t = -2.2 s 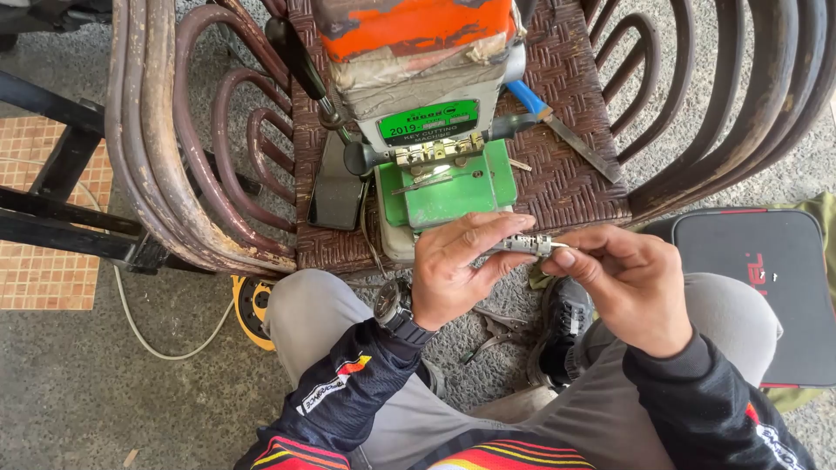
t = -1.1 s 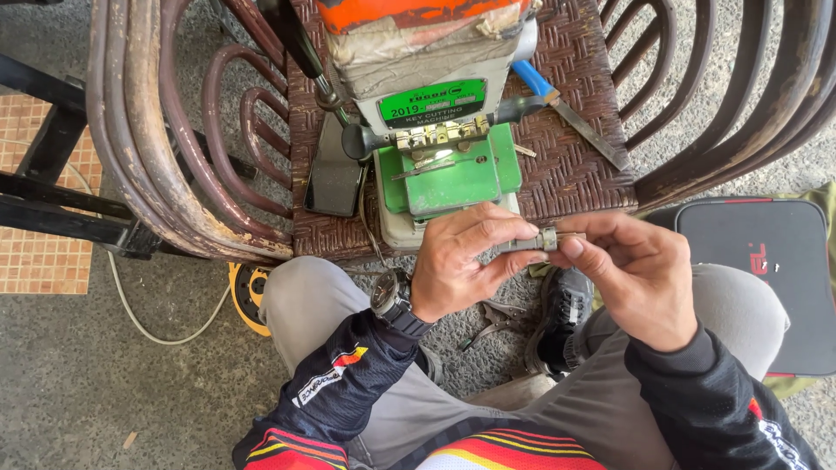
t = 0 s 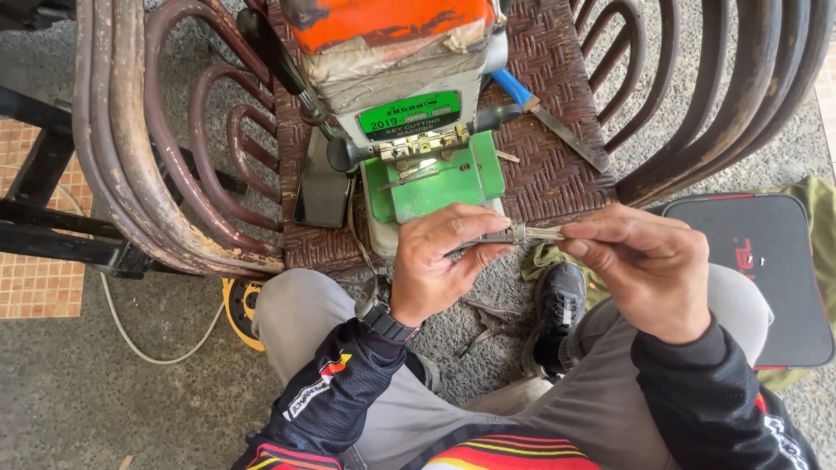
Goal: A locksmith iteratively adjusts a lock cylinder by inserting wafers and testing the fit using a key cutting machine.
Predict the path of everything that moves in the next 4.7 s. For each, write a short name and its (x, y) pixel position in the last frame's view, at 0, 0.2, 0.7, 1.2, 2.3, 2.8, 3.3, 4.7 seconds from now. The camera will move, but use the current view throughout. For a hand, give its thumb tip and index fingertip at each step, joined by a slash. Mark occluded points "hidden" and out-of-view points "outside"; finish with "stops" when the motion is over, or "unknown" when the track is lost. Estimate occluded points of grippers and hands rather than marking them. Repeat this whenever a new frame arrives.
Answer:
small metal lock cylinder: (500, 236) (502, 236) (502, 235) (526, 256) (519, 245) (494, 231) (518, 243) (503, 245)
left hand: (512, 248)/(506, 227) (514, 248)/(509, 227) (513, 248)/(506, 224) (523, 272)/(522, 250) (525, 255)/(526, 234) (506, 247)/(500, 222) (517, 258)/(515, 236) (512, 258)/(505, 228)
right hand: (564, 246)/(568, 235) (566, 250)/(566, 244) (573, 249)/(574, 244) (560, 263)/(552, 262) (558, 245)/(553, 236) (567, 242)/(573, 228) (547, 252)/(548, 242) (541, 245)/(533, 253)

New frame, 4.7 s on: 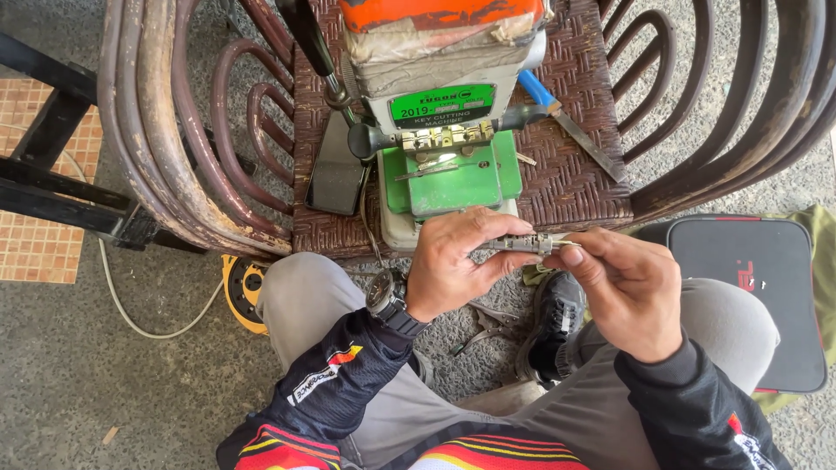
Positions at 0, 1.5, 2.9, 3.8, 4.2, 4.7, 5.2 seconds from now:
small metal lock cylinder: (525, 243) (569, 242) hidden hidden hidden hidden hidden
thin metal key blade: (564, 243) (594, 240) (670, 205) (511, 199) (408, 157) (399, 149) (402, 148)
left hand: (532, 257)/(529, 226) (574, 258)/(570, 234) (502, 291)/(497, 293) (537, 334)/(522, 319) (341, 133)/(335, 125) (337, 126)/(359, 125) (361, 156)/(349, 122)
right hand: (562, 246)/(553, 254) (599, 240)/(593, 246) (693, 214)/(684, 221) (521, 221)/(525, 201) (421, 174)/(414, 171) (409, 164)/(407, 158) (408, 168)/(409, 160)

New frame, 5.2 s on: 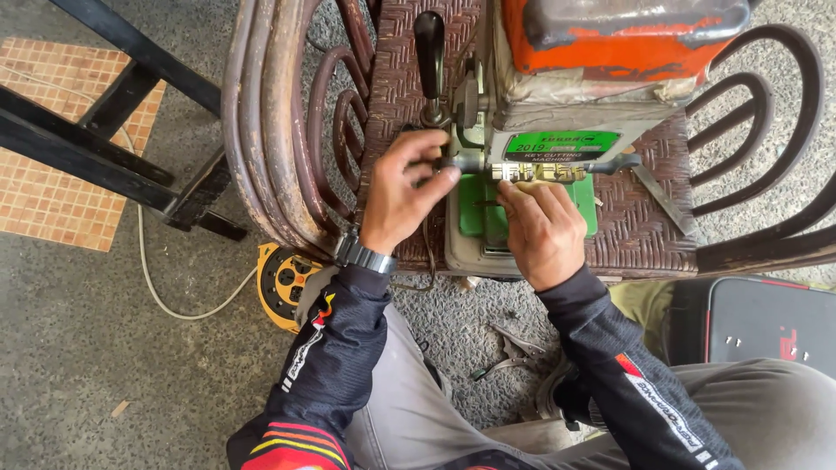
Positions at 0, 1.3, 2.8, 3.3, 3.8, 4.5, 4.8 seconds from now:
long black cutter feed lever: hidden hidden (754, 68) (750, 101) (746, 119) (741, 123) (741, 124)
left hand: (456, 175)/(447, 140) (441, 147)/(452, 163) (464, 19)/(471, 23) (466, 22)/(471, 21) (463, 19)/(465, 26) (465, 19)/(463, 29) (464, 20)/(461, 43)
right hand: (501, 193)/(504, 185) (500, 200)/(505, 185) (651, 82)/(651, 39) (657, 88)/(679, 83) (664, 91)/(690, 103) stops

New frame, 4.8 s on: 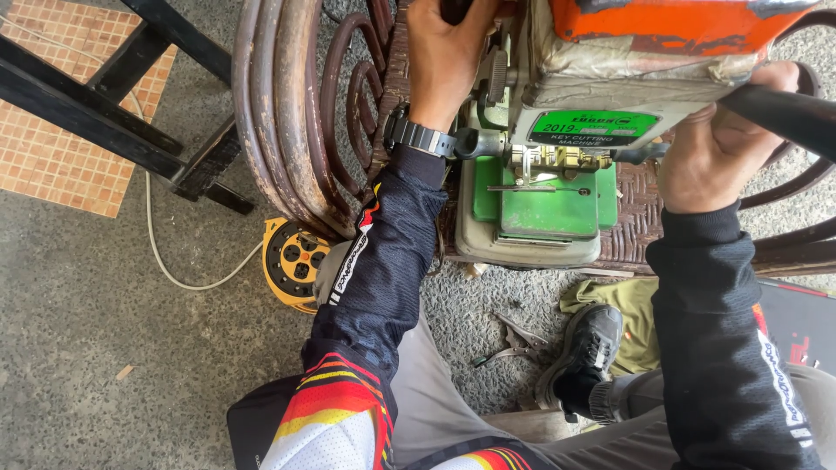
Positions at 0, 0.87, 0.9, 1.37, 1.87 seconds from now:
right hand: (705, 80)/(736, 85) (705, 89)/(739, 86) (704, 89)/(739, 86) (704, 88)/(733, 86) (704, 106)/(729, 88)

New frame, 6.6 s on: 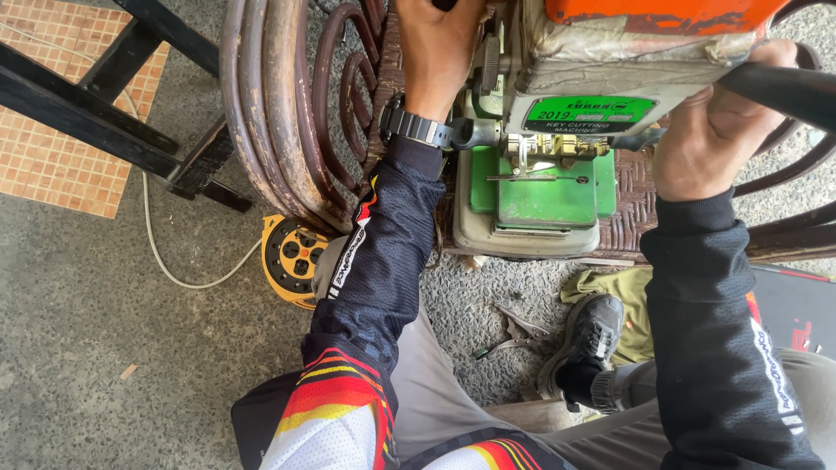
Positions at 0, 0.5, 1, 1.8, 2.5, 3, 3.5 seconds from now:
blue-handled metal file: hidden hidden (672, 154) (709, 153) (538, 289) (529, 298) (780, 106)
black round-tipped carriage lever: hidden (443, 3) outside (439, 9) (442, 23) (439, 28) (445, 38)
long black cutter feed lever: (785, 93) (786, 91) (811, 3) hidden hidden hidden hidden
right hand: (703, 78)/(726, 69) (706, 95)/(721, 71) (693, 42)/outside (704, 138)/(704, 139) (530, 301)/(526, 299) (518, 306)/(516, 304) (734, 120)/(756, 99)

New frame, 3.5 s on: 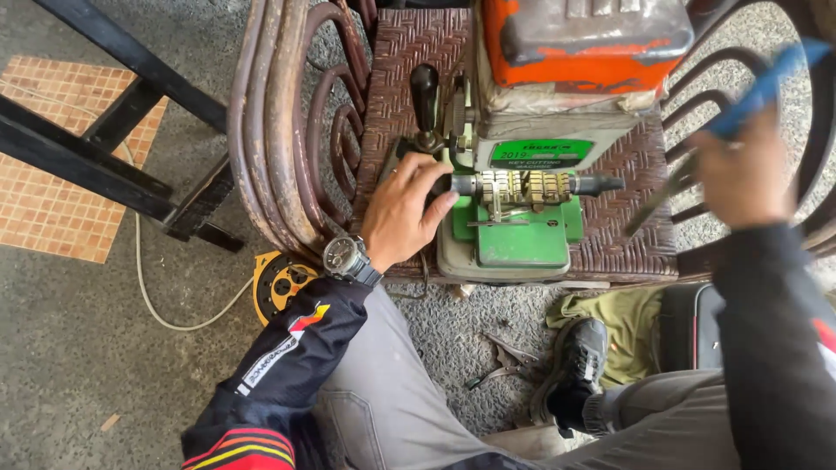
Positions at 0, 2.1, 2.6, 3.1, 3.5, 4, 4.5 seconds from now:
small metal lock cylinder: hidden hidden hidden (590, 330) (623, 253) (604, 249) (625, 257)
thin metal key blade: (496, 198) hidden (786, 304) (774, 296) (726, 275) (647, 253) (659, 256)
blue-handled metal file: (712, 144) (626, 191) stops
left hand: (454, 190)/(447, 169) (496, 325)/(512, 308) (508, 329)/(510, 331) (592, 330)/(594, 326) (625, 266)/(631, 245) (601, 263)/(607, 239) (616, 270)/(623, 246)
right hand: (678, 156)/(694, 138) (810, 217)/(784, 206) (787, 319)/(785, 305) (751, 303)/(765, 294) (713, 289)/(725, 275) (649, 268)/(653, 254) (654, 264)/(635, 277)

